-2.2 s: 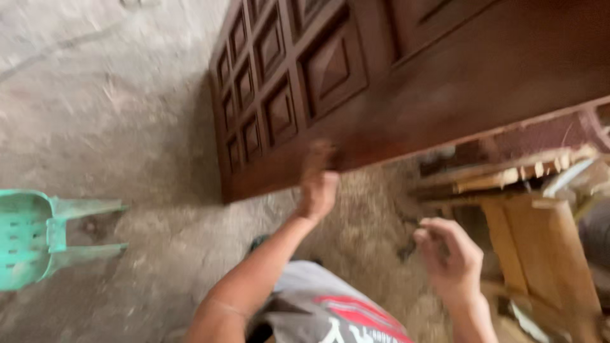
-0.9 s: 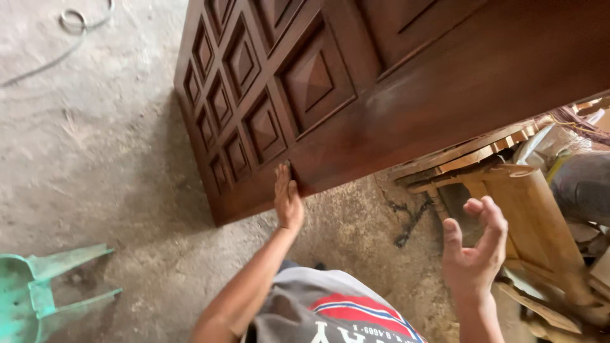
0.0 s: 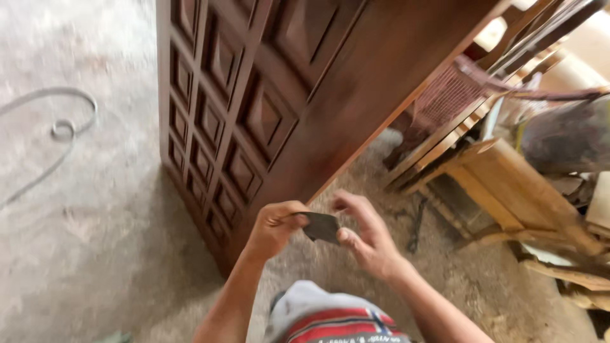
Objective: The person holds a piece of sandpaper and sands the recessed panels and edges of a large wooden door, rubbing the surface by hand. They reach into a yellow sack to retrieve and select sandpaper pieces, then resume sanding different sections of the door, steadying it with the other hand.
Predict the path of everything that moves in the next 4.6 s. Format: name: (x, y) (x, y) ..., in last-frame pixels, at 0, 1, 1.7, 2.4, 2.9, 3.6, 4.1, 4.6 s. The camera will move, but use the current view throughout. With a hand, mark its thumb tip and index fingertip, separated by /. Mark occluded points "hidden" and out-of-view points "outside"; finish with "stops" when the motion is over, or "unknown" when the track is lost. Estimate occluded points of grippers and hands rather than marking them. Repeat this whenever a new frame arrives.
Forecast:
folded dark gray sandpaper: (321, 227) outside (431, 44) (486, 28) hidden hidden outside (372, 156)
left hand: (301, 223)/(305, 224) (358, 94)/(355, 55) (357, 90)/(347, 54) (373, 96)/(343, 51) (422, 32)/outside outside (373, 82)/(362, 29) (364, 111)/(318, 87)
right hand: (340, 235)/(336, 197) (462, 23)/outside (425, 63)/(466, 17) (470, 62)/(505, 28) outside unknown

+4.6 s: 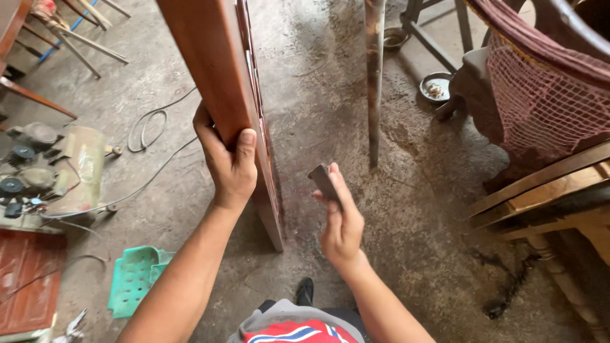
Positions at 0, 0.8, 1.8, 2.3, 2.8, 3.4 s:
folded dark gray sandpaper: (325, 183) (249, 158) (283, 252) (288, 237) (265, 164) (335, 204)
left hand: (247, 135)/(208, 103) (223, 152)/(208, 118) (194, 207)/(201, 182) (208, 205)/(218, 181) (261, 130)/(244, 96) (281, 143)/(288, 109)
right hand: (337, 203)/(336, 179) (252, 166)/(250, 140) (278, 262)/(288, 245) (284, 242)/(289, 232) (250, 171)/(278, 168) (307, 210)/(328, 213)

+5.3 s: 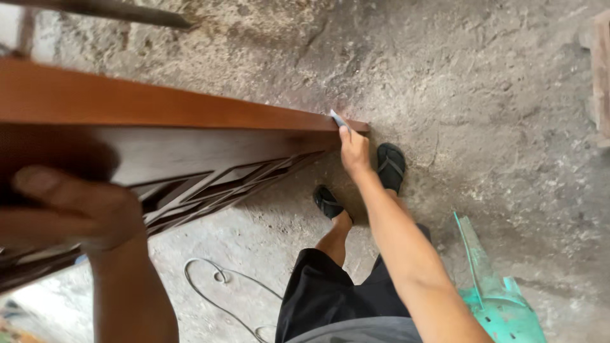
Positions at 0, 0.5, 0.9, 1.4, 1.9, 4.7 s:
folded dark gray sandpaper: (339, 120) (342, 118) (350, 120) hidden outside (107, 249)
right hand: (334, 118)/(329, 111) (349, 124)/(344, 122) (355, 123)/(352, 129) unknown

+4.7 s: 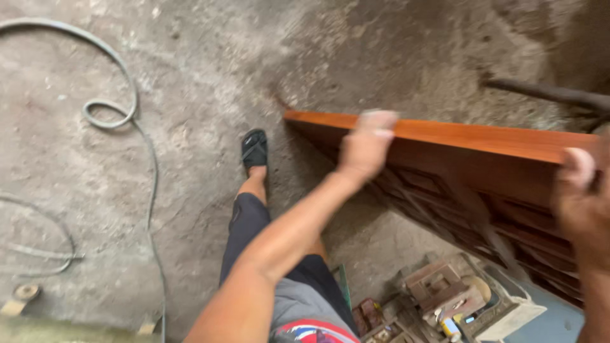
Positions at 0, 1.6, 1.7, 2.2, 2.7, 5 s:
folded dark gray sandpaper: (377, 116) (583, 79) outside outside hidden hidden
left hand: (387, 127)/(394, 113) outside/(579, 78) outside outside unknown

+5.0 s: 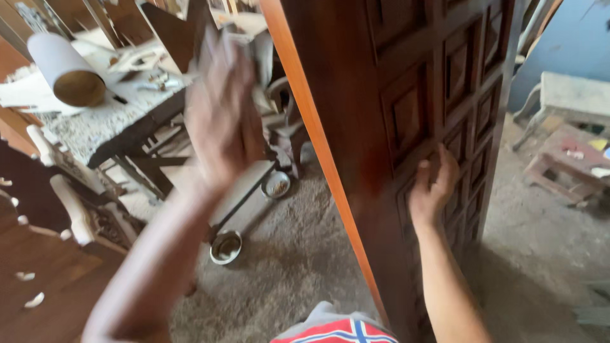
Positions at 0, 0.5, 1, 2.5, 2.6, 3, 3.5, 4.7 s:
folded dark gray sandpaper: (210, 48) (361, 258) (392, 275) (349, 185) (359, 235) outside (357, 174) hidden
left hand: (251, 81)/(265, 41) (381, 282)/(378, 276) (375, 285)/(380, 283) unknown
right hand: (425, 163)/(440, 147) (424, 257)/(432, 238) (399, 280)/(406, 276) (358, 200)/(368, 183) (354, 235)/(365, 216) outside (359, 185)/(368, 160) outside

